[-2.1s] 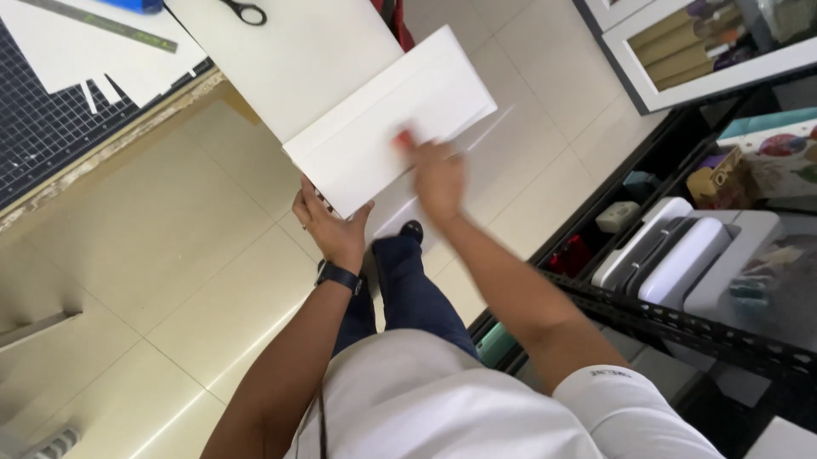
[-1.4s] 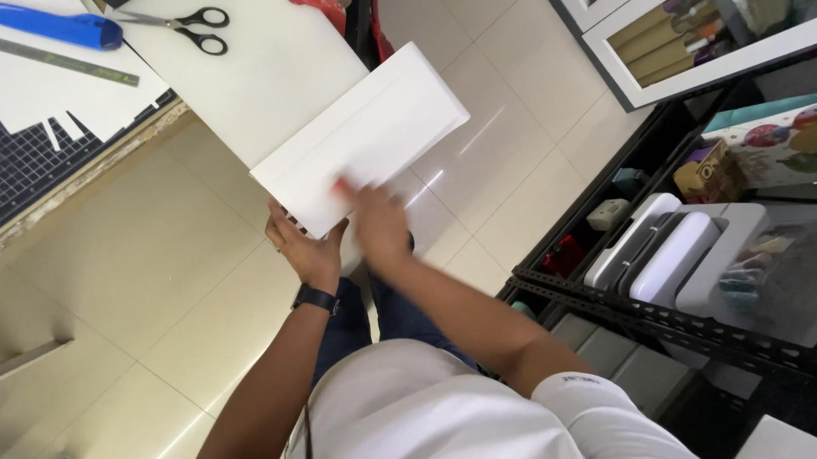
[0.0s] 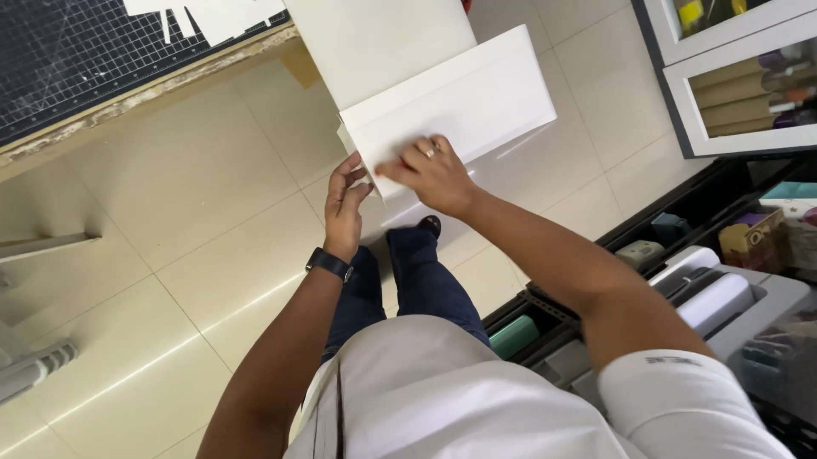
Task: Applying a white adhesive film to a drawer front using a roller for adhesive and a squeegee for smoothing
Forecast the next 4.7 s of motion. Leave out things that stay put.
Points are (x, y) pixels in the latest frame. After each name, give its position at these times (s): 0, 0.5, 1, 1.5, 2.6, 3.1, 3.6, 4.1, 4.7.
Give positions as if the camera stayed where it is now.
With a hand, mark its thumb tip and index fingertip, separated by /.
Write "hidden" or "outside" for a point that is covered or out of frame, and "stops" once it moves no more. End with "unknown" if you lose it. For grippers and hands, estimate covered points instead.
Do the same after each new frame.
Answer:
box wrapped in white film: (448, 108) (447, 113) (446, 112) (445, 113) (462, 109) (454, 118) (460, 116) (464, 113) (466, 111)
red squeegee: (393, 167) (396, 171) (389, 190) (387, 185) (363, 127) (460, 76) (518, 102) (422, 126) (411, 105)
left hand: (360, 187)/(355, 156) (360, 188)/(356, 156) (355, 186)/(355, 155) (356, 185)/(356, 156) (357, 170)/(358, 155) (360, 170)/(359, 155) (360, 167)/(360, 154) (364, 166)/(361, 154) (361, 160)/(365, 153)
right hand: (398, 168)/(381, 168) (397, 168)/(379, 173) (401, 182)/(386, 184) (402, 182)/(384, 182) (374, 150)/(365, 113) (468, 109)/(467, 87) (519, 137)/(537, 91) (415, 176)/(429, 140) (421, 138)/(411, 100)

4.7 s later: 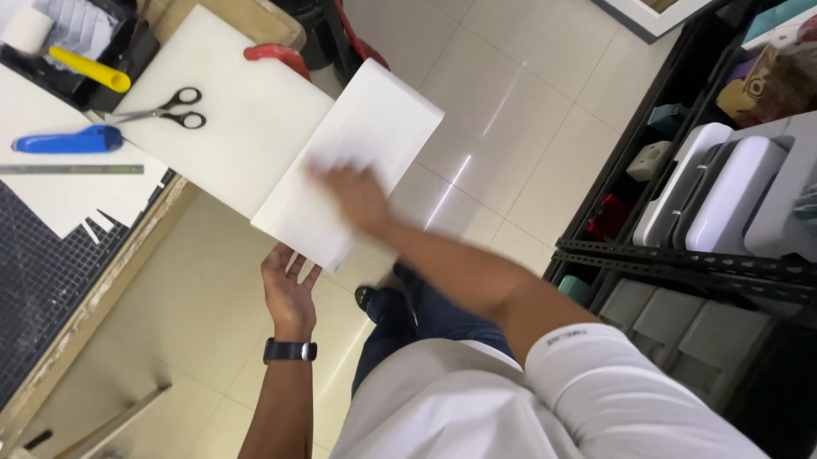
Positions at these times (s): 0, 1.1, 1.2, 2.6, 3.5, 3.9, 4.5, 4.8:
box wrapped in white film: (347, 162) (314, 199) (314, 200) (326, 217) (321, 213) (320, 213) (314, 204) (316, 206)
red squeegee: (317, 172) (379, 142) (356, 120) (406, 156) (411, 158) (409, 148) (384, 145) (350, 123)
left hand: (272, 255)/(284, 241) (383, 199)/(362, 167) (383, 197)/(363, 165) (371, 121)/(374, 121) (357, 115)/(370, 119) (358, 119)/(367, 119) (383, 203)/(360, 165) (379, 204)/(355, 168)
right hand: (342, 193)/(313, 169) (388, 126)/(364, 126) (366, 107)/(343, 102) (417, 138)/(403, 139) (423, 124)/(408, 135) (418, 117)/(403, 124) (388, 126)/(376, 132) (354, 98)/(342, 105)

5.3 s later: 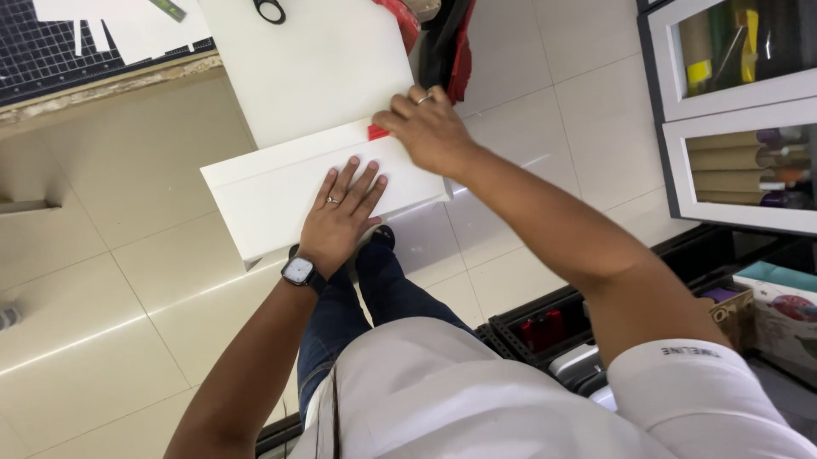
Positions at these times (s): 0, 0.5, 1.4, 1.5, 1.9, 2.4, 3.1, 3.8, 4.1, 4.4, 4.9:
box wrapped in white film: (322, 190) (320, 185) (326, 189) (329, 189) (358, 194) (346, 184) (317, 191) (324, 180) (329, 181) (326, 183) (327, 187)
red squeegee: (379, 131) (341, 45) (345, 51) stops
left hand: (383, 216)/(386, 177) (376, 222)/(379, 177) (367, 206)/(352, 164) (366, 205)/(354, 166) (291, 238)/(263, 200) (331, 221)/(292, 178) (335, 246)/(361, 202) (339, 228)/(358, 197) (338, 229)/(363, 198) stops
right hand: (411, 129)/(376, 120) (346, 49)/(331, 5) (434, 126)/(420, 141) (437, 132)/(422, 148) (455, 125)/(447, 148) outside outside outside outside outside outside

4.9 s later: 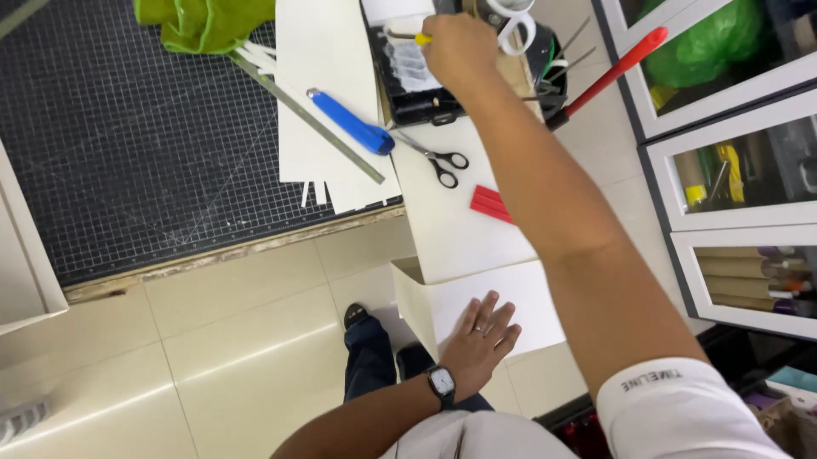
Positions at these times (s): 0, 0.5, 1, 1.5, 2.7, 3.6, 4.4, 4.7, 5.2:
box wrapped in white film: (479, 311) (498, 307) (473, 319) (476, 300) (489, 310) (483, 297) (479, 301) (479, 304) (484, 307)
yellow-handled roller: (423, 40) (752, 186) (660, 351) (616, 359) (477, 357) (474, 369) (536, 361) (546, 349) (563, 337)
left hand: (486, 347)/(517, 329) (526, 346)/(532, 309) (386, 390)/(388, 358) (468, 346)/(452, 371) (471, 351)/(435, 326) (461, 336)/(428, 316) (465, 346)/(427, 327) (462, 350)/(428, 329) (473, 348)/(441, 325)
right hand: (428, 45)/(429, 41) (757, 210)/(769, 183) (664, 377)/(670, 354) (626, 386)/(625, 369) (487, 387)/(484, 363) (485, 399)/(483, 374) (569, 364)/(555, 365) (578, 351)/(561, 353) (590, 337)/(577, 339)

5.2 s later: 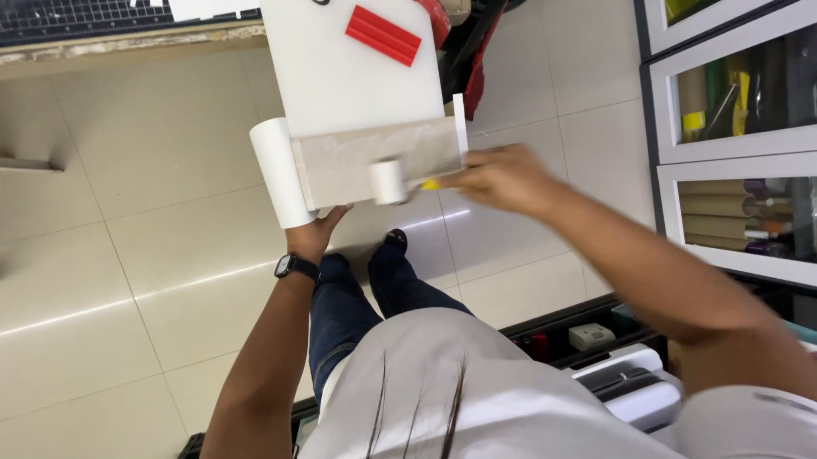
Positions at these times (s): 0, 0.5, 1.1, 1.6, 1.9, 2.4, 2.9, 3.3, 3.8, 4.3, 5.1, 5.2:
yellow-handled roller: (428, 185) (453, 181) (501, 178) (498, 173) (546, 160) (386, 158) (340, 162) (363, 156) (458, 147) (483, 144) (500, 173) (417, 195)
right hand: (459, 189)/(440, 187) (488, 186)/(464, 184) (531, 184)/(509, 179) (527, 176)/(508, 175) (573, 167)/(555, 163) (433, 158)/(412, 160) (391, 162)/(369, 162) (406, 162)/(385, 159) (490, 155)/(469, 151) (515, 151)/(496, 146) (524, 182)/(508, 180) (455, 195)/(437, 199)

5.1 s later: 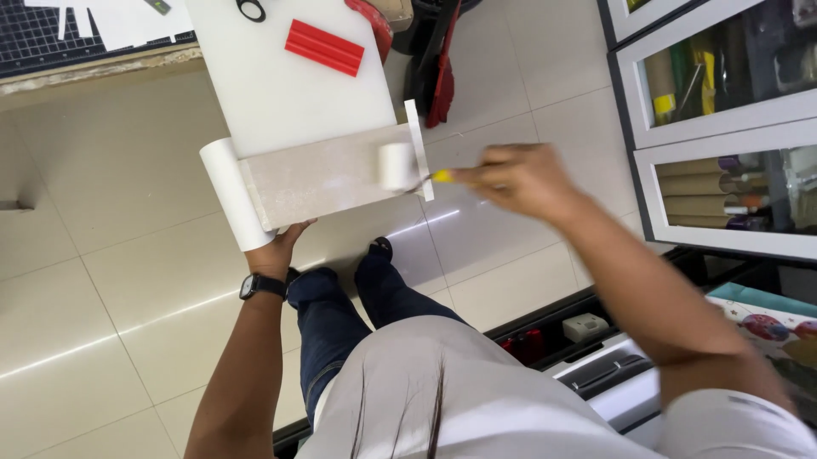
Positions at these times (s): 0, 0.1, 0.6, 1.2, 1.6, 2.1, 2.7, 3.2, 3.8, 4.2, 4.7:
box wrapped in white film: (322, 176) (320, 177) (325, 175) (323, 170) (327, 179) (330, 177) (315, 181) (290, 184) (302, 185) (314, 187) (311, 188)
yellow-handled roller: (437, 176) (356, 206) (426, 54) hidden hidden hidden outside stops
thin dark metal file: hidden hidden hidden hidden hidden hidden outside (176, 130) (115, 183) (118, 202) (119, 184)
left hand: (307, 228)/(278, 205) (311, 225)/(280, 199) (310, 225)/(273, 199) (307, 223)/(275, 197) (314, 229)/(278, 209) (312, 225)/(274, 208) (293, 217)/(263, 194) (278, 208)/(247, 186) (289, 219)/(255, 193) (305, 225)/(274, 199) (302, 221)/(271, 194)
right hand: (471, 181)/(454, 181) (403, 200)/(384, 206) (452, 89)/(446, 61) outside (425, 144)/(406, 118) (452, 193)/(429, 180) outside (164, 148)/(166, 145) (132, 199)/(170, 190) (132, 215)/(171, 205) (141, 204)/(175, 195)

